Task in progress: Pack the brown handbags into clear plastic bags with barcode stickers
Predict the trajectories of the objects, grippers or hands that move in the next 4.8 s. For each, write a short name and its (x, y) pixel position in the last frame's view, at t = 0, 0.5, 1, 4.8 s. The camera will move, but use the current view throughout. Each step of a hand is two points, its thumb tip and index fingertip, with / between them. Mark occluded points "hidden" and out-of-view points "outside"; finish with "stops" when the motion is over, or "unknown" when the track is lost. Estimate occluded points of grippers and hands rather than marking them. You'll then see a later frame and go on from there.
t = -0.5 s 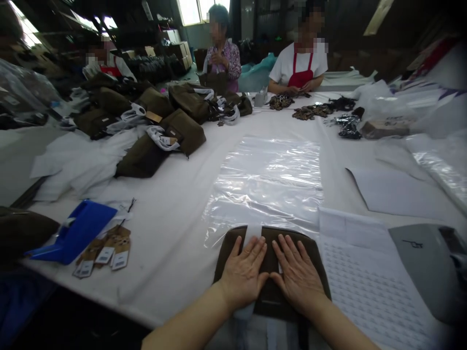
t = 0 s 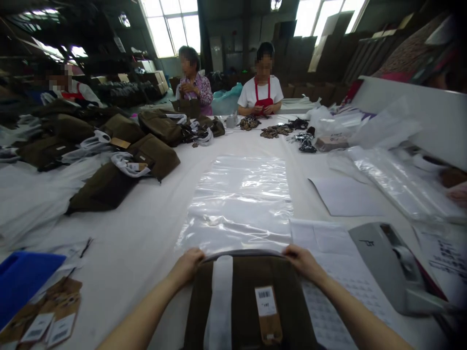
brown handbag: (250, 306) (248, 287) (248, 287) outside
clear plastic bag: (239, 206) (241, 201) (240, 202) outside
left hand: (205, 259)/(204, 262) (208, 220)/(206, 221) (194, 221)/(196, 225) unknown
right hand: (288, 252)/(288, 255) (263, 226)/(261, 221) (282, 218)/(275, 220) unknown

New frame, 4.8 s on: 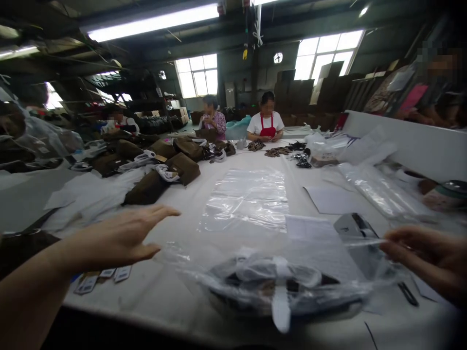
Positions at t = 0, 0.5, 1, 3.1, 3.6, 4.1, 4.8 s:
brown handbag: (274, 290) (266, 282) (256, 272) (254, 255) (253, 251) (261, 248) (252, 242)
clear plastic bag: (271, 277) (262, 270) (252, 261) (262, 241) (253, 238) (256, 235) (249, 237)
left hand: (166, 245)/(180, 222) (240, 236)/(243, 232) (255, 212)/(251, 228) (154, 195)/(159, 194) (192, 208)/(195, 207) (267, 242)/(271, 237) (295, 249)/(290, 248)

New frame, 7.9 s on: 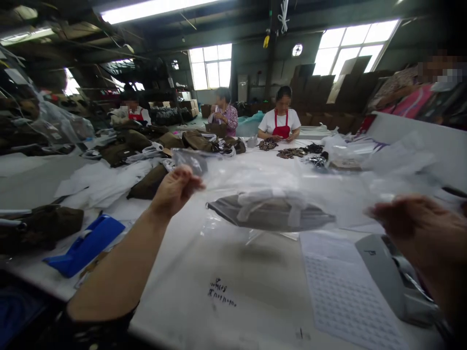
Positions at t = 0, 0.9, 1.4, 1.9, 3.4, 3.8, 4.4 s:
brown handbag: (270, 212) (255, 256) stops
clear plastic bag: (274, 199) (254, 270) (254, 270) (254, 270) (254, 270) (254, 270) (254, 277)
sheet of barcode stickers: (343, 287) (343, 287) (344, 275) (345, 280) (343, 273) (342, 273) (337, 301)
small barcode sticker: hidden hidden hidden hidden (332, 255) (339, 251) (243, 231)
left hand: (193, 176)/(193, 179) (219, 275)/(224, 264) (327, 245)/(319, 239) unknown
right hand: (394, 201)/(380, 210) (373, 342)/(354, 335) (361, 283)/(356, 284) (340, 262)/(336, 261) (335, 254)/(330, 255) (340, 250)/(340, 253) (243, 231)/(248, 238)

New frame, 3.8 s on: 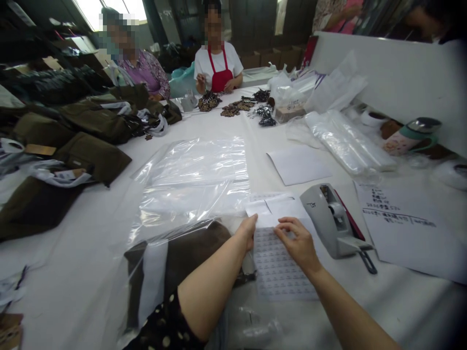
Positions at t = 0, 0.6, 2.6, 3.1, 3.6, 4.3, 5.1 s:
brown handbag: (182, 267) (182, 267) (100, 305) (168, 305) (130, 345) outside outside
clear plastic bag: (186, 282) (188, 295) (165, 250) (202, 251) (187, 261) (156, 269) (165, 286)
sheet of barcode stickers: (281, 248) outside stops
small barcode sticker: (275, 228) (121, 280) hidden hidden hidden hidden hidden
left hand: (258, 211)/(264, 217) outside outside outside outside outside unknown
right hand: (276, 228)/(276, 229) (115, 285)/(135, 283) unknown

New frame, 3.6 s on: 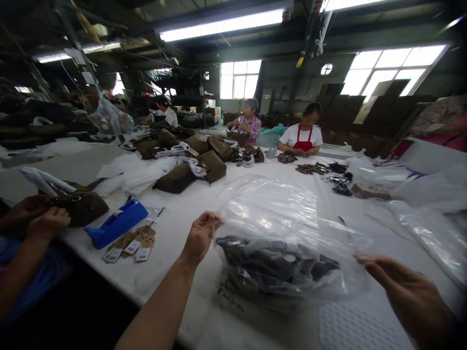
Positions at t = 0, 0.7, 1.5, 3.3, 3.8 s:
brown handbag: (276, 265) (273, 262) (280, 265) (274, 223) (269, 246)
clear plastic bag: (281, 253) (269, 244) (282, 253) (275, 242) (264, 279)
left hand: (212, 217)/(215, 219) (207, 210)/(208, 208) (196, 224)/(200, 225) (228, 224)/(228, 235) (212, 294)/(220, 301)
right hand: (378, 264)/(374, 254) (401, 238)/(408, 243) (455, 267)/outside (357, 265)/(350, 276) outside/(294, 296)

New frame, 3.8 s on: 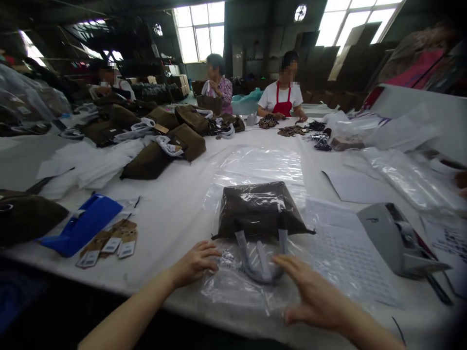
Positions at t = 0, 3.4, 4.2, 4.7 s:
clear plastic bag: (259, 243) (256, 236) (270, 250) (265, 272)
left hand: (208, 271)/(218, 275) (264, 256)/(260, 236) (275, 348)/(270, 293) (226, 302)/(230, 317)
right hand: (303, 298)/(290, 253) (250, 230)/(250, 222) (314, 296)/(299, 289) (278, 297)/(278, 298)

